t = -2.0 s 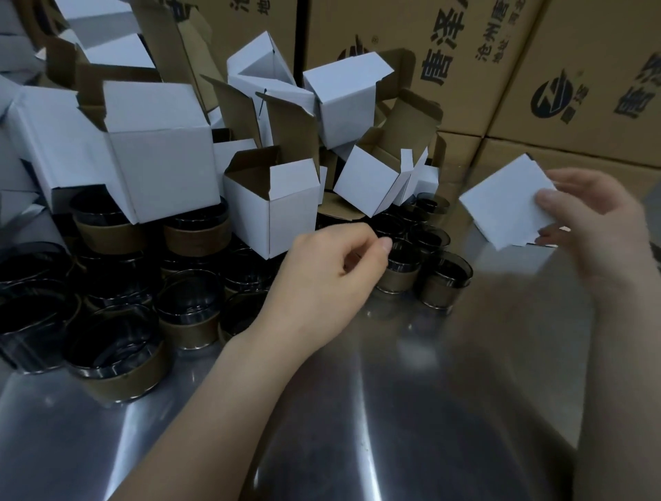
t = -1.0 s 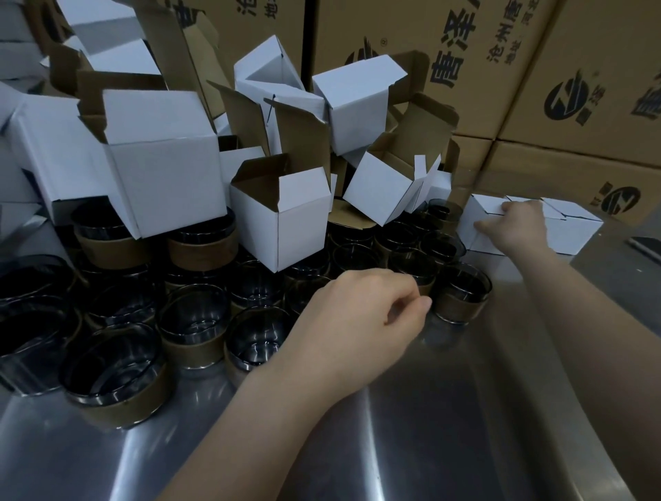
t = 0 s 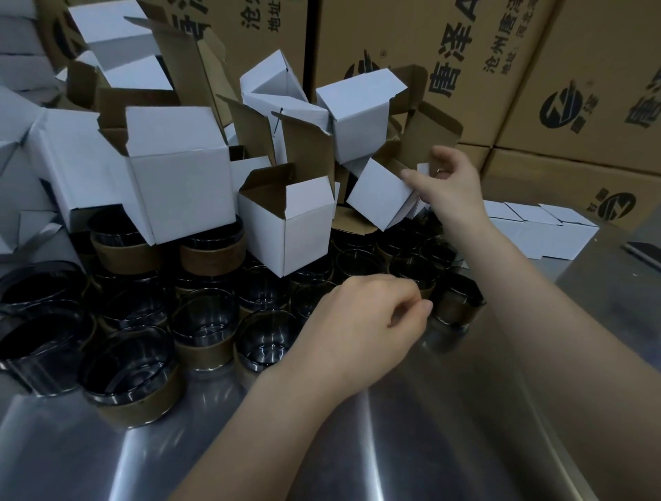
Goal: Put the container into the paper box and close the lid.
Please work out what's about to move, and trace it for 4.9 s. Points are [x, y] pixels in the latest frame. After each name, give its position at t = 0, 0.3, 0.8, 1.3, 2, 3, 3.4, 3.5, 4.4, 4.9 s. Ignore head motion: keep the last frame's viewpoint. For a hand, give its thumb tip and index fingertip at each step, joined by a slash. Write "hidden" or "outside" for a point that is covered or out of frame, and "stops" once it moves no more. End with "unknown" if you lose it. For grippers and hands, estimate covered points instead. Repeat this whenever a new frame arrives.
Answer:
small white paper box: [390, 188] [418, 190] [409, 278] [404, 278] [416, 283] [448, 303] [446, 305] [445, 310] [443, 332] [438, 343]
glass cup with brown sleeve: [458, 300] [458, 300] [458, 300] [461, 298] [499, 227] [450, 258] [454, 280] [457, 286] [441, 298] [433, 318]
left hand: [428, 300]/[413, 325] [403, 266]/[412, 250] [425, 265]/[364, 168] [425, 268]/[374, 187] [439, 287]/[374, 220] [469, 325]/[421, 243] [475, 340]/[439, 245] [473, 346]/[442, 253] [464, 354]/[440, 263] [443, 295]/[434, 237]
right hand: [403, 168]/[432, 146] [457, 155]/[476, 135] [438, 217]/[432, 174] [435, 257]/[459, 255] [517, 195]/[494, 217] [448, 280]/[430, 230] [434, 311]/[418, 271] [434, 320]/[414, 283] [421, 339]/[422, 315] [468, 263]/[452, 254]

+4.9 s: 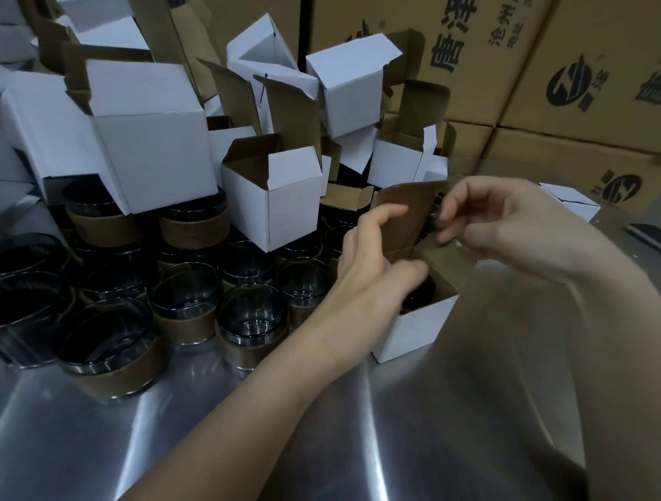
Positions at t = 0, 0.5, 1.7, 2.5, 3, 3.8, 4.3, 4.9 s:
small white paper box: [415, 310] [411, 308] [414, 318] [398, 307] stops
left hand: [429, 267]/[422, 207] [404, 269]/[370, 218] [384, 244]/[412, 268] [423, 282]/[413, 247] [416, 290]/[412, 251] [405, 277]/[408, 256] [404, 293]/[408, 265] [406, 295]/[411, 263]
right hand: [460, 238]/[442, 226] [426, 264]/[431, 217] [428, 264]/[394, 254] [416, 282]/[384, 251] [417, 285]/[384, 252] [417, 299]/[384, 258] [407, 292]/[380, 261] [406, 296]/[377, 258]

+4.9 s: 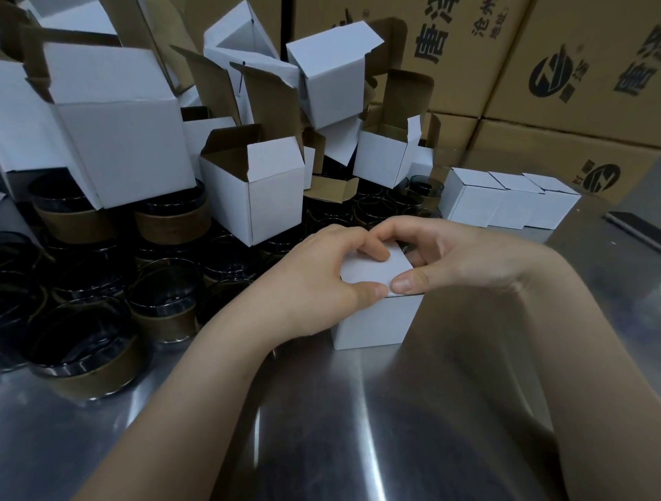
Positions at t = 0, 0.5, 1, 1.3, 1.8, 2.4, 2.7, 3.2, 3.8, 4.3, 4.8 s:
small white paper box: [376, 301] [377, 302] [384, 302] [452, 236] [507, 219] [520, 221] [531, 216] [577, 216] stops
small white paper box: [252, 191] [252, 191] [252, 191] [252, 191] [252, 191] [252, 191] [252, 191] [252, 191] [249, 189] [317, 177] [350, 214]
left hand: [390, 285]/[395, 254] [383, 282]/[394, 257] [387, 263]/[391, 243] [377, 228]/[392, 237] [407, 276]/[413, 290] [409, 297]/[413, 308] [407, 304]/[411, 315] [407, 306]/[411, 317] [364, 251]/[359, 270] [309, 217]/[312, 182] [366, 202]/[308, 132]
right hand: [391, 287]/[362, 250] [392, 289]/[362, 252] [405, 306]/[369, 252] [509, 235]/[466, 202] [507, 207]/[533, 193] [543, 218]/[568, 217] [560, 219]/[582, 213] [535, 190]/[557, 171] [222, 178]/[285, 96] [319, 162]/[358, 119] [376, 187]/[392, 139]

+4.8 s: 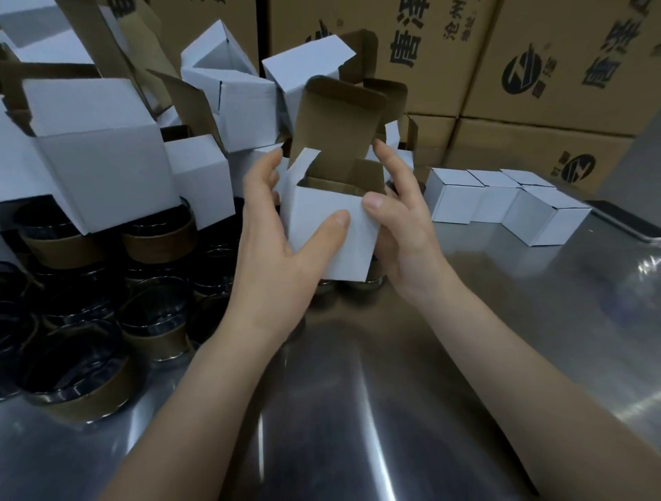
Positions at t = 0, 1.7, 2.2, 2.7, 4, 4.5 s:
small white paper box: [333, 222] [333, 225] [366, 247] [388, 272] [399, 276] [401, 276]
glass cup with brown sleeve: [370, 273] [405, 202] [403, 201] [401, 201] [407, 256] [406, 251]
left hand: [345, 211]/[286, 147] [365, 233]/[282, 164] [395, 258]/[326, 172] [416, 287]/[358, 211] [423, 300]/[390, 224] [416, 300]/[385, 222]
right hand: [355, 195]/[369, 148] [400, 179]/[408, 169] unknown

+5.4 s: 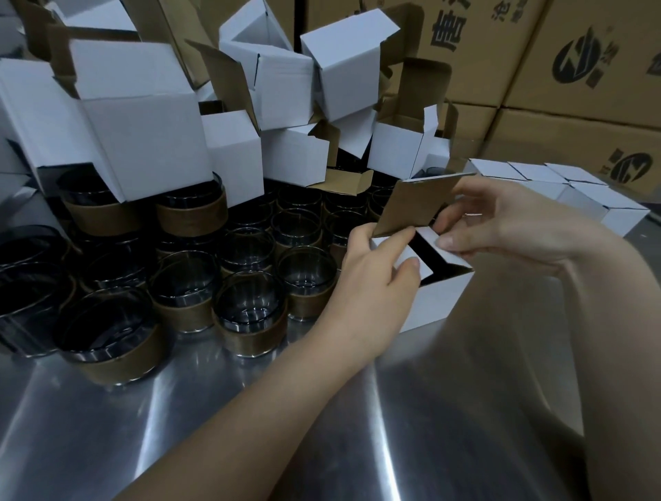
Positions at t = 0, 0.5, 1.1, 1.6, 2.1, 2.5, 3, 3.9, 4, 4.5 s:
small white paper box: [430, 280] [432, 281] [440, 282] [440, 290] [437, 290] [436, 291] [432, 290] [471, 272] [506, 259] [550, 226]
left hand: [411, 257]/[422, 229] [407, 255]/[426, 206] [472, 289]/[441, 245] [443, 273]/[438, 238] [445, 270]/[439, 245] [431, 263]/[436, 248] [428, 272]/[434, 239] [430, 254]/[429, 231] [429, 260]/[432, 245] [434, 285]/[445, 282]
right hand: [441, 252]/[423, 205] [449, 252]/[424, 225] [469, 283]/[425, 248] [472, 270]/[430, 240] [469, 277]/[428, 245] [447, 276]/[425, 248] [448, 279]/[418, 248] [523, 291]/[470, 218] [559, 271]/[514, 202] [556, 235]/[554, 196]

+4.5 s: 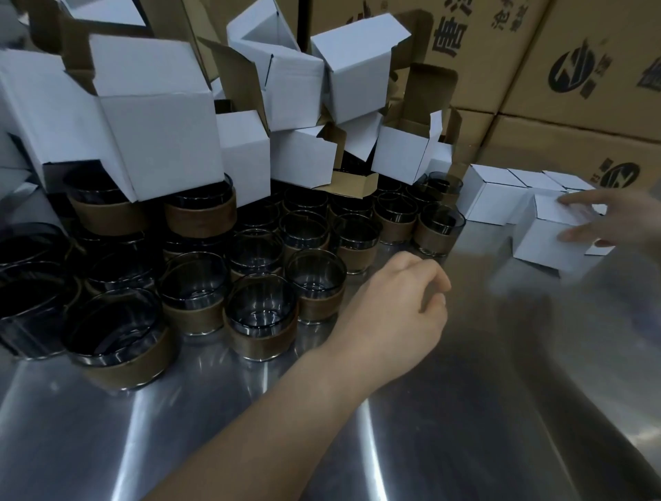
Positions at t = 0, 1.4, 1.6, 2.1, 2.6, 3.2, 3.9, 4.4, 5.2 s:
small white paper box: [553, 233] [573, 221] stops
small white paper box: [404, 151] [400, 148] [408, 149] [444, 168] [460, 157] [354, 188] [326, 195] [324, 199] [393, 212]
glass cup with brown sleeve: [355, 244] [355, 244] [355, 244] [355, 244] [355, 244] [355, 244] [368, 245] [403, 208] [487, 123]
left hand: [443, 290]/[453, 287] [440, 301]/[445, 296] [443, 296]/[450, 290] [393, 232]/[415, 203] [396, 203]/[372, 155] [374, 193]/[308, 94] [342, 208]/[287, 123] [346, 210]/[291, 129] [422, 228]/[364, 152]
right hand: [554, 242]/[553, 203] [397, 146]/[409, 129] [414, 146]/[426, 145] [493, 145]/[489, 125] [527, 119]/[509, 93] [430, 176]/[416, 133] [343, 242]/[364, 200] [403, 187]/[394, 190] [526, 114]/[462, 93]

